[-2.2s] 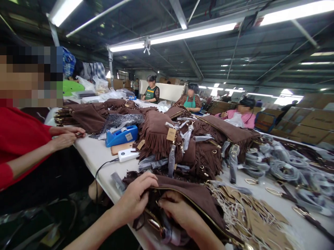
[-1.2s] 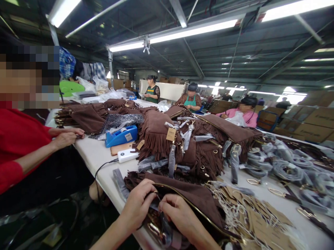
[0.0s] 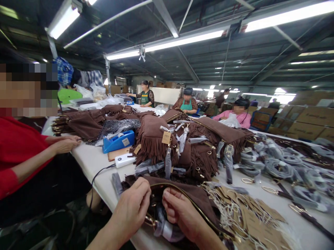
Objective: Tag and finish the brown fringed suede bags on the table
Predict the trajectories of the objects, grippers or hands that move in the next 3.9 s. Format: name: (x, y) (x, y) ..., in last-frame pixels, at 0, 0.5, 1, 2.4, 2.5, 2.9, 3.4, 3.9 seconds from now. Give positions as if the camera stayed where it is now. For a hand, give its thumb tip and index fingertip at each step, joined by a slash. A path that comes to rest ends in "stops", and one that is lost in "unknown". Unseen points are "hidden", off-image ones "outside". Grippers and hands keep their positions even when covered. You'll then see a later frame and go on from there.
brown fringed suede bag: (180, 205) (174, 204) (174, 206) (174, 200) (170, 201) (174, 207) (180, 182) (177, 187)
coiled strap in plastic wrap: (168, 228) (169, 229) (168, 230) (164, 225) (168, 222) (174, 223) (178, 171) hidden
left hand: (149, 192)/(150, 201) (160, 198)/(157, 205) (157, 204)/(158, 215) (153, 199)/(161, 202) (145, 198)/(150, 189) (132, 217)/(145, 209) (136, 159)/(139, 157) (136, 162)/(139, 164)
right hand: (164, 193)/(166, 200) (162, 200)/(162, 204) (162, 202)/(163, 204) (173, 208)/(165, 211) (189, 213)/(181, 212) (215, 214)/(212, 217) (227, 167)/(233, 175) (221, 180)/(230, 184)

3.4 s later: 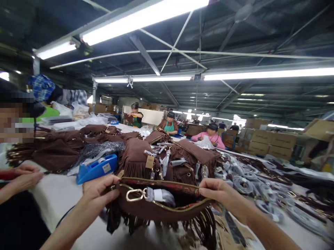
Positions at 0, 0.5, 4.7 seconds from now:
brown fringed suede bag: (163, 208) (160, 215) outside
left hand: (122, 188)/(125, 186) (121, 192)/(124, 193) outside
right hand: (199, 188)/(205, 196) (197, 201)/(204, 205) outside

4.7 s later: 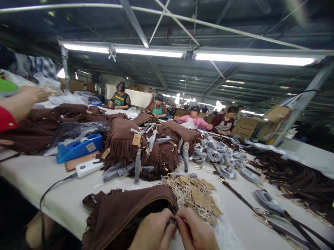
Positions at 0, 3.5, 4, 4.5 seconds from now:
brown fringed suede bag: (128, 215) hidden (135, 197) hidden
right hand: (175, 219)/(174, 225) (200, 204)/(196, 202) unknown

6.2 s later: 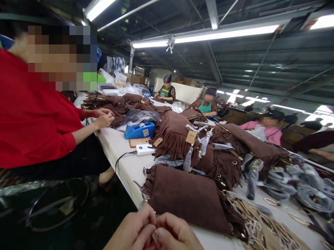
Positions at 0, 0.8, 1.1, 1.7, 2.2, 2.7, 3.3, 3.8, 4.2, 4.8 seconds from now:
brown fringed suede bag: (187, 199) (188, 200) (187, 203) (184, 201) (184, 201) (182, 199) (181, 200) (182, 202) (183, 205) (187, 199)
left hand: (153, 226)/(152, 234) (146, 214)/(146, 213) (146, 208)/(146, 213) (142, 217)/(145, 212) (140, 212)/(145, 211) (137, 197)/(139, 209) (139, 211)/(140, 217) (146, 229)/(145, 220) (150, 223)/(146, 215) (145, 191)/(148, 197)

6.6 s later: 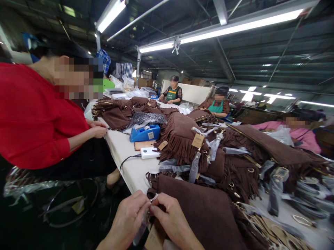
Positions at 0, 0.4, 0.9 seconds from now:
left hand: (148, 201)/(149, 214) (151, 201)/(148, 214) (145, 196)/(147, 199)
right hand: (152, 208)/(151, 214) (156, 204)/(156, 208) (154, 237)/(147, 237)

